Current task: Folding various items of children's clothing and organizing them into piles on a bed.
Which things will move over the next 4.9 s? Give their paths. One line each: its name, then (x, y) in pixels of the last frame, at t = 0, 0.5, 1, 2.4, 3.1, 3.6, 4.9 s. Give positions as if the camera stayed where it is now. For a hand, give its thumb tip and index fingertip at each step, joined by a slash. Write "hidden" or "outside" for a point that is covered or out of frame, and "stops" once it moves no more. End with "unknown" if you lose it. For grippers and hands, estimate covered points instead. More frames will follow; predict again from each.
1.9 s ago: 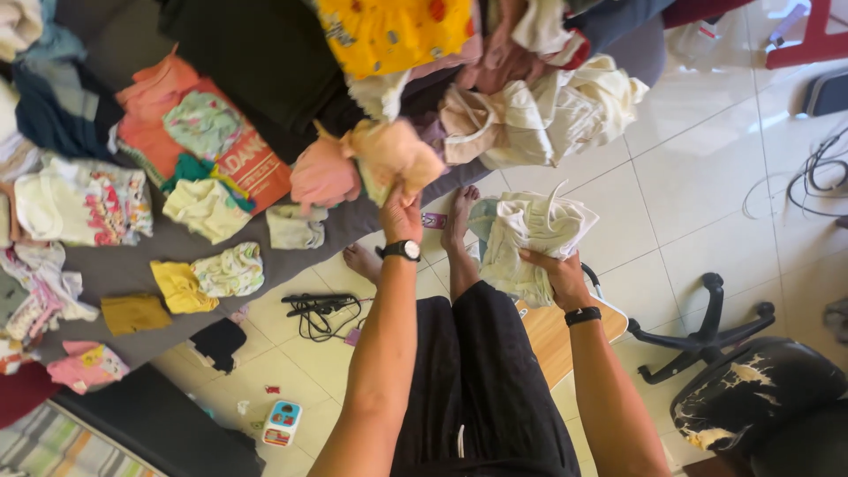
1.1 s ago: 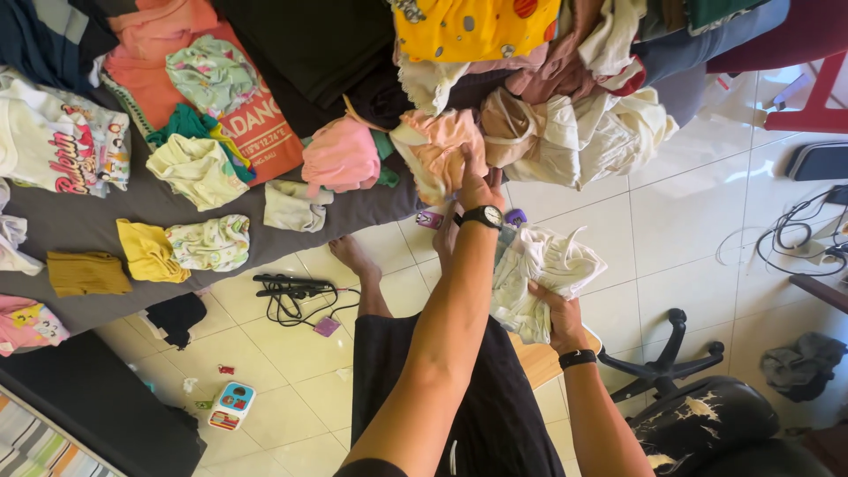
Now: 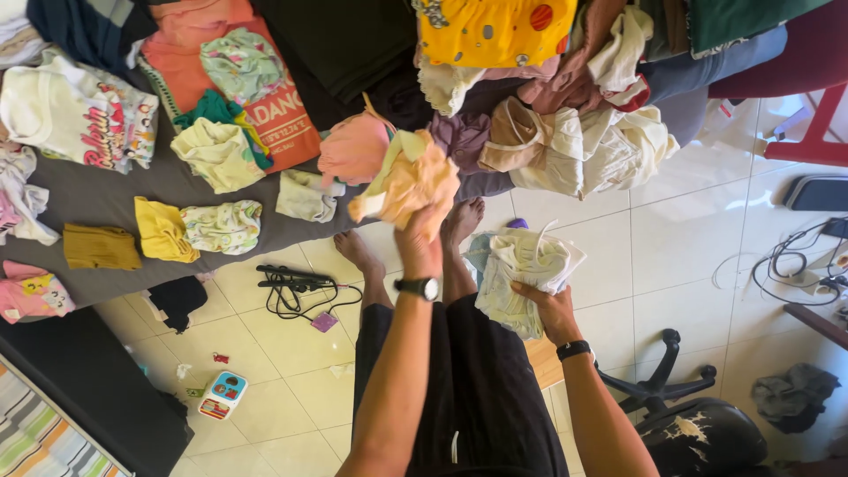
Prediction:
peach top with white collar: (408, 180) (234, 301) (101, 409) outside outside outside hidden
folded white and light blue clothes: (525, 278) (378, 259) (203, 326) outside outside outside outside
left hand: (427, 207)/(412, 188) (258, 335)/(238, 296) (104, 428)/(107, 403) outside outside outside unknown
right hand: (515, 286)/(521, 266) (386, 274)/(386, 249) (203, 339)/(208, 316) outside outside outside unknown

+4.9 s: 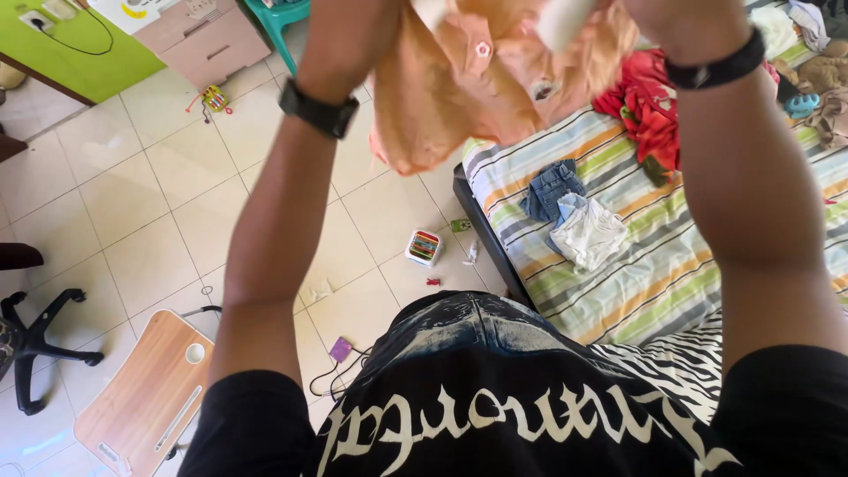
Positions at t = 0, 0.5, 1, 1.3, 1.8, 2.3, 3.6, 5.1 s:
peach top with white collar: hidden (463, 59) (492, 93) (538, 136) (525, 114) (492, 119) (460, 157) (498, 169)

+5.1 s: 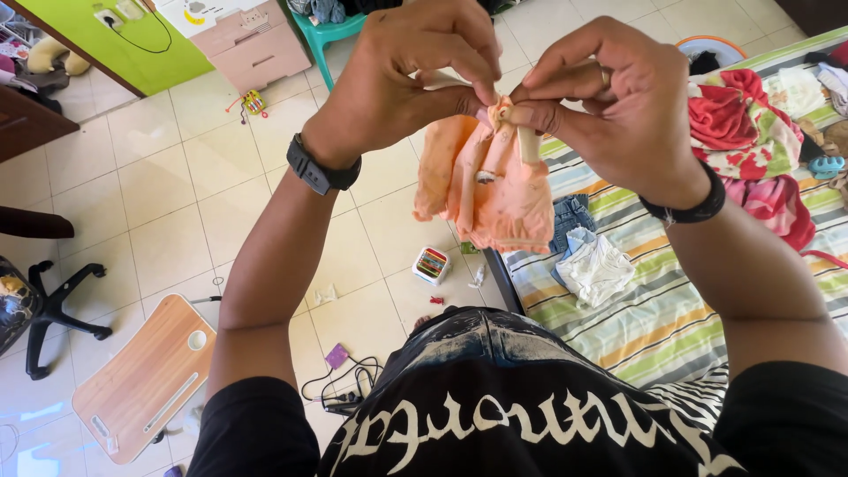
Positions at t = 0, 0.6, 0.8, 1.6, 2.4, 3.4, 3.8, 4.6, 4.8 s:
peach top with white collar: (488, 179) (496, 163) (499, 157) (503, 160) (462, 186) (507, 117) (428, 103) (501, 145) (569, 166)
left hand: (495, 112)/(478, 96) (515, 90)/(518, 69) (516, 82)/(504, 64) (511, 98)/(488, 60) (491, 85)/(484, 60) (483, 96)/(499, 65) (412, 35)/(424, 13) (429, 77)/(412, 53) (497, 81)/(493, 72)
right hand: (520, 106)/(544, 77) (532, 85)/(546, 59) (530, 89)/(542, 51) (513, 86)/(524, 69) (513, 92)/(520, 66) (546, 6)/outside (454, 158)/(482, 45) (613, 165)/(637, 138) (687, 215)/(713, 219)

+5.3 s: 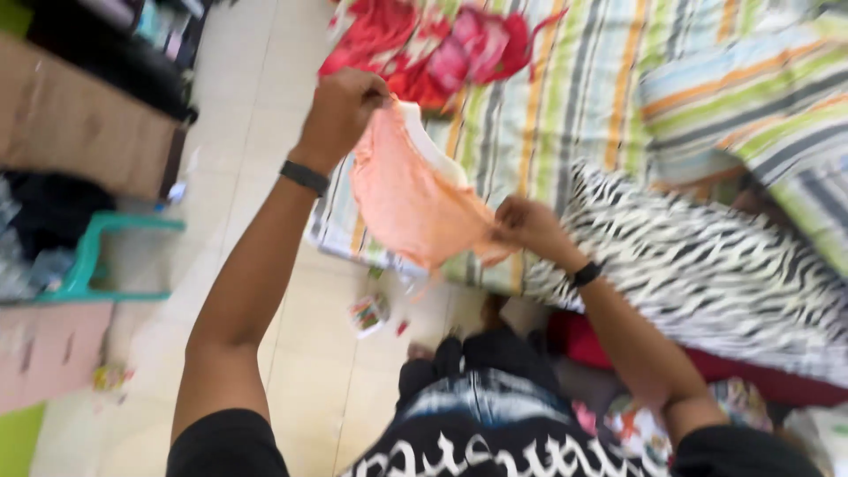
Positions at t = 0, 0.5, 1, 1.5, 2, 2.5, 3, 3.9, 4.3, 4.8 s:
peach top with white collar: (413, 192) (501, 111) (500, 107) (492, 70) (507, 7) (505, 100) (501, 97) (508, 105) (496, 102) (477, 121)
left hand: (381, 91)/(384, 87) (506, 150)/(505, 137) (486, 156)/(487, 144) (472, 97)/(469, 88) (480, 83)/(482, 62) (485, 158)/(485, 154) (477, 100)/(472, 83) (494, 133)/(493, 108) (501, 124)/(494, 115) (484, 138)/(462, 136)
right hand: (493, 225)/(507, 218) (538, 178)/(544, 174) (553, 159)/(561, 156) (551, 87)/(560, 80) (565, 65)/(580, 62) (553, 140)/(559, 137) (512, 71)/(516, 61) (552, 134)/(544, 141) (517, 114)/(526, 104) (499, 129)/(503, 118)

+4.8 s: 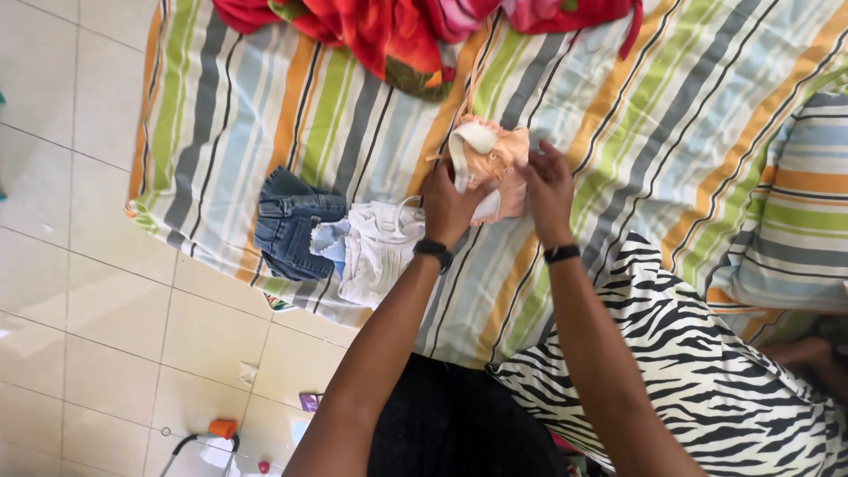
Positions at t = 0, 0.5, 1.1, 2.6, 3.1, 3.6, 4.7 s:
peach top with white collar: (490, 166) (499, 259) (399, 265) (407, 275) stops
left hand: (495, 181)/(457, 159) (471, 272)/(466, 240) (402, 277)/(387, 249) outside outside outside outside
right hand: (525, 167)/(541, 145) (501, 271)/(504, 237) (423, 258)/(419, 252) outside outside outside outside

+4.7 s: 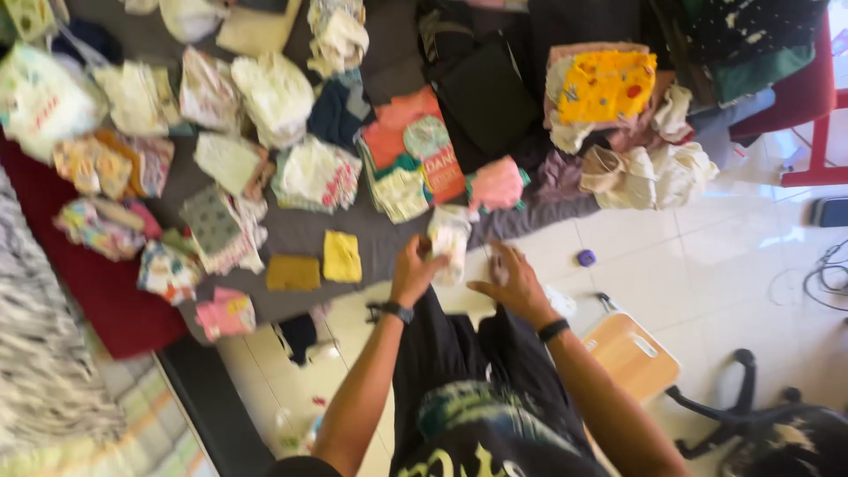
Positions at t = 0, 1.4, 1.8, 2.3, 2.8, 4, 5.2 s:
white and green patterned baby shorts: (448, 244) (582, 401) (546, 388) (499, 358) (365, 291) (413, 232) (413, 232)
bunch of beige, cream and mauve garments: (596, 170) (596, 170) (596, 170) (596, 170) (596, 170) (608, 172) (602, 210)
left hand: (448, 257)/(435, 245) (612, 441)/(590, 415) (568, 427)/(549, 380) (501, 391)/(487, 373) (373, 295)/(367, 286) (607, 261)/(588, 255) (586, 215)/(586, 214)
right hand: (476, 281)/(493, 241) (600, 407)/(579, 373) (556, 368)/(538, 360) (492, 323)/(480, 331) (477, 284)/(469, 285) (632, 168)/(640, 152) (650, 192)/(643, 180)

